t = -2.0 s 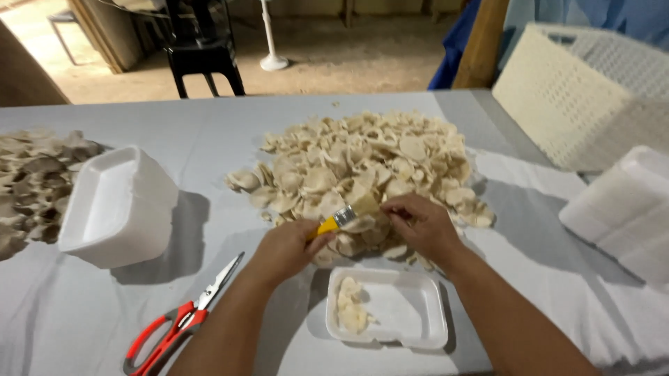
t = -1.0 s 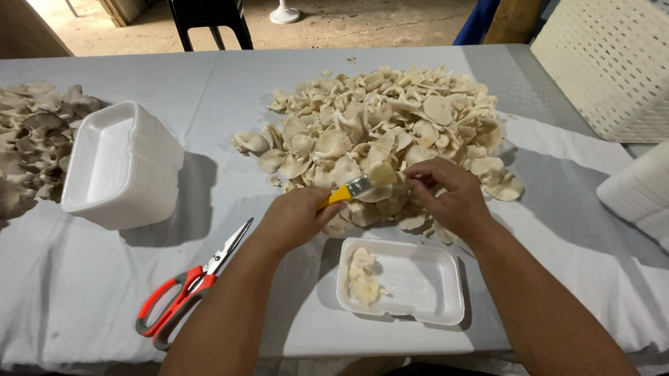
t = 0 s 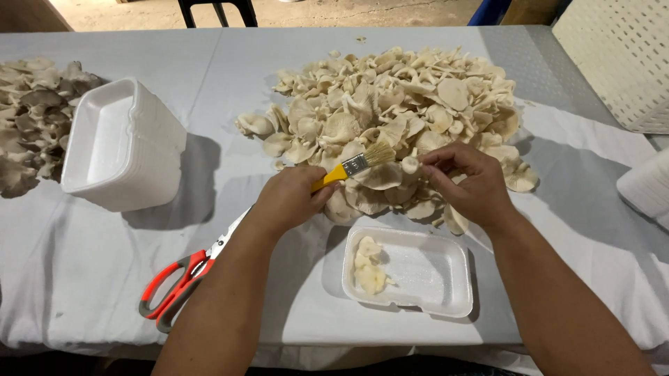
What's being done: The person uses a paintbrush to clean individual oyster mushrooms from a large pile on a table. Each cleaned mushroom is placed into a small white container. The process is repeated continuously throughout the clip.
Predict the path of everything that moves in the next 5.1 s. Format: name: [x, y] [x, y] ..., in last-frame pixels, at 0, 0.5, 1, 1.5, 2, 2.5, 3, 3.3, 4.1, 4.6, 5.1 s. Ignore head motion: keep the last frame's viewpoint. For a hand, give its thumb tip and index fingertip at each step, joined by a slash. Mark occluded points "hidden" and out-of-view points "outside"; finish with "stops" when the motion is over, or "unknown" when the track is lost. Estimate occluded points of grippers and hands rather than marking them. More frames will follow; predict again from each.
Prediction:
tiny white oyster mushroom: [411, 164] [383, 242] [378, 265] stops
large round oyster mushroom: hidden hidden hidden hidden hidden hidden hidden hidden [428, 145] [425, 155] [423, 158]
left hand: [334, 186]/[326, 191] [336, 188]/[330, 191] [336, 190]/[332, 192] [336, 189]/[332, 191] [335, 188]/[329, 192] [340, 191]/[334, 192] [325, 196]/[321, 204] [335, 193]/[316, 207] [335, 179]/[325, 190] stops
right hand: [425, 167]/[425, 159] [401, 242]/[398, 239] [400, 261]/[395, 259] [395, 258]/[398, 256] [466, 140]/[469, 131] [456, 139]/[460, 119] [471, 129]/[473, 122] [469, 137]/[471, 126] [438, 151]/[436, 146] [423, 171]/[420, 156] [431, 161]/[436, 152]

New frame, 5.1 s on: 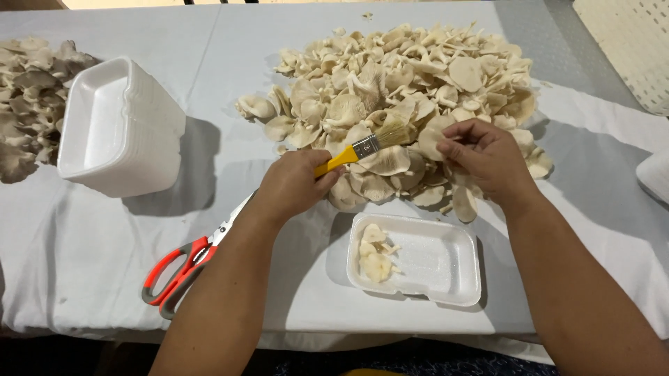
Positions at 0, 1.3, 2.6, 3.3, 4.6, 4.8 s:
yellow-handled paintbrush: [359, 150] [356, 148] [379, 165] [376, 162] [359, 151] [364, 155]
large round oyster mushroom: [433, 142] [431, 153] [430, 140] [433, 145] [440, 131] [440, 131]
left hand: [337, 172]/[332, 172] [333, 172]/[328, 167] [352, 184]/[351, 174] [349, 183]/[347, 172] [336, 175]/[332, 167] [341, 177]/[337, 168]
right hand: [441, 146]/[447, 136] [449, 141]/[439, 136] [445, 151]/[448, 141] [441, 150]/[435, 137] [470, 138]/[460, 133] [473, 137]/[459, 135]

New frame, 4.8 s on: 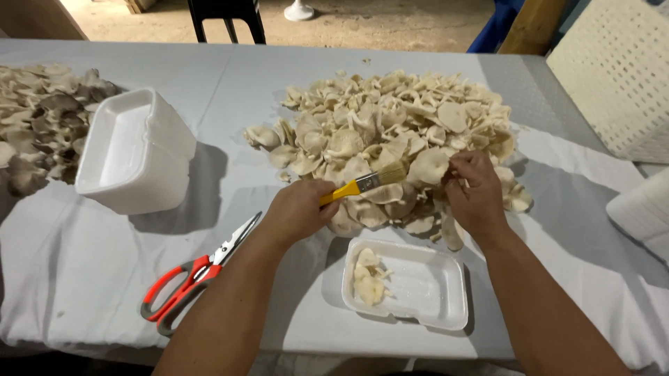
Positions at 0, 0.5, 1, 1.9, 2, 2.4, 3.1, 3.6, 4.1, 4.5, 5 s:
yellow-handled paintbrush: [361, 185] [375, 197] [361, 182] [362, 182] [362, 181] [372, 194] [354, 176] [359, 180] [373, 192] [368, 190] [362, 182]
large round oyster mushroom: [430, 166] [415, 173] [426, 167] [419, 173] [421, 172] [417, 177] [432, 176] [435, 171] [428, 177] [427, 177] [368, 270]
left hand: [339, 204]/[335, 196] [350, 213]/[347, 206] [337, 202]/[335, 196] [338, 202]/[334, 197] [340, 202]/[335, 196] [347, 210]/[346, 201] [335, 196]/[327, 186] [338, 200]/[330, 200] [345, 209]/[336, 207] [341, 204]/[334, 207] [339, 200]/[330, 202]
right hand: [458, 173]/[446, 170] [435, 183]/[432, 177] [444, 179]/[439, 170] [437, 185]/[435, 174] [438, 184]/[436, 174] [438, 193]/[434, 177] [449, 185]/[446, 189] [450, 184]/[445, 182] [444, 188]/[441, 182] [437, 197]/[438, 185] [378, 278]/[383, 277]

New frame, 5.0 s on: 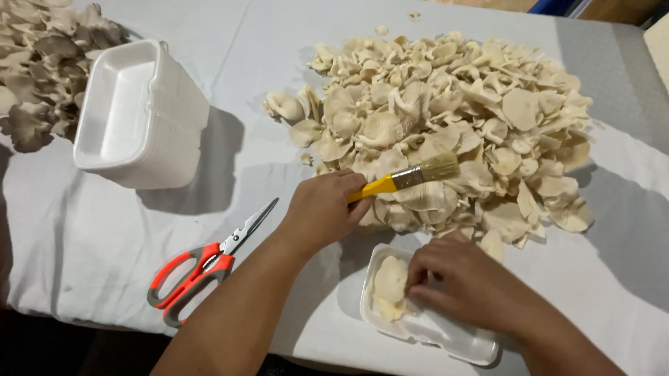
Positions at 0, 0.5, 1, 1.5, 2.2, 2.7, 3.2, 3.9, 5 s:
yellow-handled paintbrush: [398, 181] [387, 170] [386, 163] [365, 142] [367, 144] [360, 136] [361, 137] [362, 138] [394, 187]
left hand: [369, 199]/[358, 199] [358, 190]/[350, 195] [357, 188]/[347, 192] [343, 173]/[336, 167] [342, 175]/[338, 165] [336, 171]/[332, 163] [338, 170]/[333, 164] [336, 171]/[333, 165] [364, 204]/[361, 197]
right hand: [404, 296]/[410, 295] [433, 272]/[446, 271] [453, 216]/[452, 212] [369, 206]/[367, 202] [372, 198]/[373, 198] [375, 198]/[377, 198] [368, 198]/[376, 199] [372, 191]/[376, 191] [503, 202]/[507, 195]

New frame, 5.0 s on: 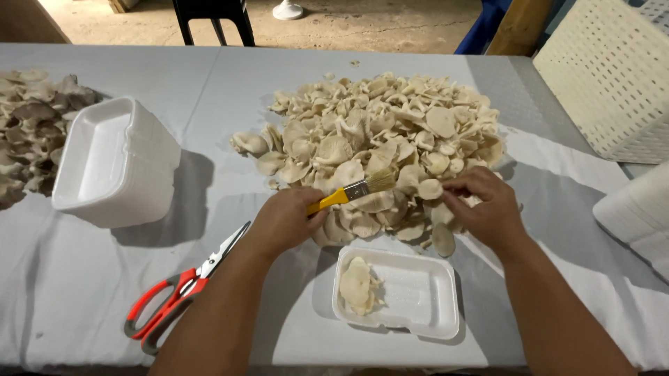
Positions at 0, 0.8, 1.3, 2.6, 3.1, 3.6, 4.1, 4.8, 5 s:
yellow-handled paintbrush: [349, 193] [365, 212] [332, 187] [361, 221] [342, 203] [348, 210] stops
small round oyster mushroom: [430, 189] [406, 199] [418, 189] [398, 209] [406, 200] [407, 201] [383, 263] [377, 269] [377, 269]
left hand: [325, 211]/[323, 206] [336, 227]/[329, 224] [310, 214]/[308, 211] [334, 237]/[332, 225] [320, 224]/[318, 214] [322, 228]/[322, 215] [321, 225]/[318, 213] [321, 227]/[318, 219] [317, 226]/[313, 229]
right hand: [440, 194]/[442, 187] [416, 206]/[421, 202] [429, 196]/[430, 192] [411, 212]/[412, 206] [422, 206]/[424, 203] [421, 206]/[425, 201] [397, 268]/[407, 263] [420, 238]/[429, 245] [476, 180]/[478, 191]

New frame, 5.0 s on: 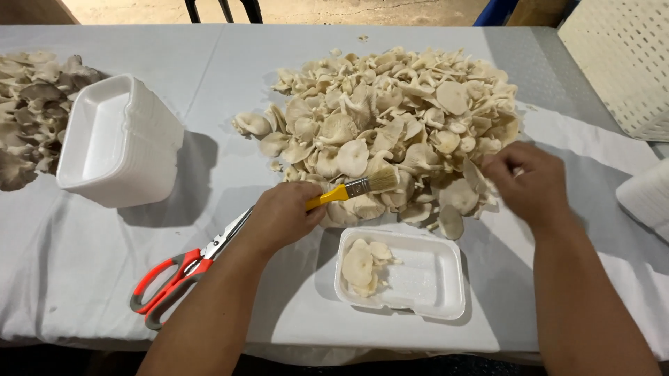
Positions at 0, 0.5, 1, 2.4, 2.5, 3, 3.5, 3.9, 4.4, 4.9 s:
yellow-handled paintbrush: [350, 190] [349, 192] [351, 191] [351, 192] [351, 192] [350, 195] [350, 193] [350, 193] [351, 194] [369, 208]
small thin-stemmed oyster mushroom: hidden hidden hidden hidden hidden [516, 195] [497, 193] [499, 192] [497, 179] [449, 194]
left hand: [319, 208]/[316, 211] [318, 209]/[314, 212] [323, 212]/[322, 198] [319, 211]/[316, 214] [319, 210]/[315, 214] [319, 213]/[316, 213] [319, 212]/[317, 211] [319, 211]/[315, 212] [320, 213]/[315, 214] [342, 222]/[340, 215]
right hand: [487, 159]/[488, 172] [479, 155]/[481, 168] [471, 161]/[472, 144] [494, 150]/[502, 135] [506, 148]/[513, 138] [516, 181]/[516, 179] [512, 193]/[504, 189] [517, 189]/[505, 188] [513, 176]/[504, 173] [451, 180]/[454, 174]

